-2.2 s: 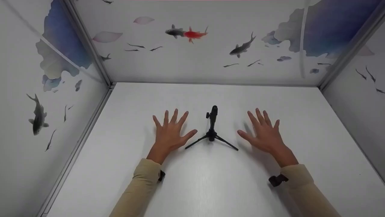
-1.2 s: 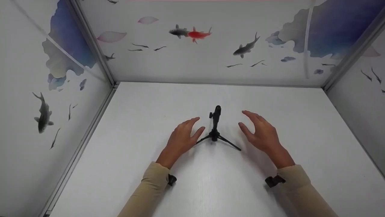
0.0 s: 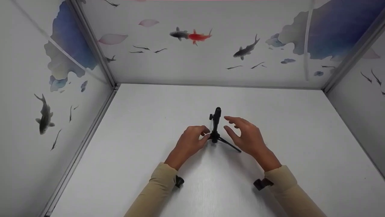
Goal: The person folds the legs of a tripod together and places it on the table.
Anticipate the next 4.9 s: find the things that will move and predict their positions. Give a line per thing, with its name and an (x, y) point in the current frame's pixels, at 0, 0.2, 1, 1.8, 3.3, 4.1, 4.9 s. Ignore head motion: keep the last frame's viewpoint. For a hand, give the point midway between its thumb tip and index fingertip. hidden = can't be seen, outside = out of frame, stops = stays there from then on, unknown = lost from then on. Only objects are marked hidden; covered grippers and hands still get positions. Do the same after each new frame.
right hand: (227, 124) (225, 124) (218, 122) stops

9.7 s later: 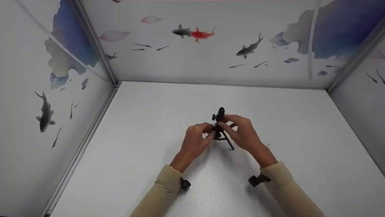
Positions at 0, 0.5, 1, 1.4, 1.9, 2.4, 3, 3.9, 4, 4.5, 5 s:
right hand: (221, 122) (221, 123) (221, 122) (221, 123) (222, 123) (222, 123) (225, 124) (225, 138) stops

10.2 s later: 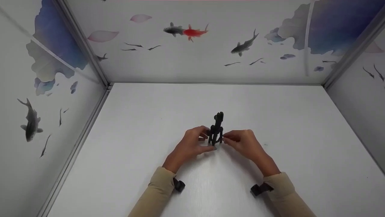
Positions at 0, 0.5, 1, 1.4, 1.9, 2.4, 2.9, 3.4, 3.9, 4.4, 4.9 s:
left hand: (217, 141) (217, 141) (218, 141) (217, 142) (217, 142) (218, 142) (218, 142) (218, 142) (217, 128) (221, 117) (225, 118)
right hand: (225, 139) (223, 140) (223, 140) (223, 140) (223, 141) (222, 141) (221, 141) (221, 141) (220, 141) (217, 146) (219, 145)

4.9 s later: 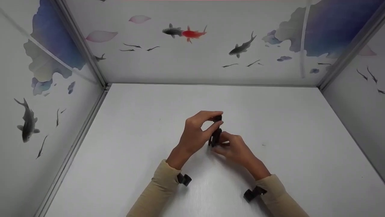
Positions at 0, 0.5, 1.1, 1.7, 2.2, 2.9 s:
black mini tripod: (217, 131) (213, 131) (209, 130) (205, 132) (205, 136) (206, 139)
left hand: (224, 119) (218, 117) (204, 119) (191, 124) (189, 131) (189, 137)
right hand: (217, 145) (216, 145) (220, 142) (224, 141) (227, 139) (228, 140)

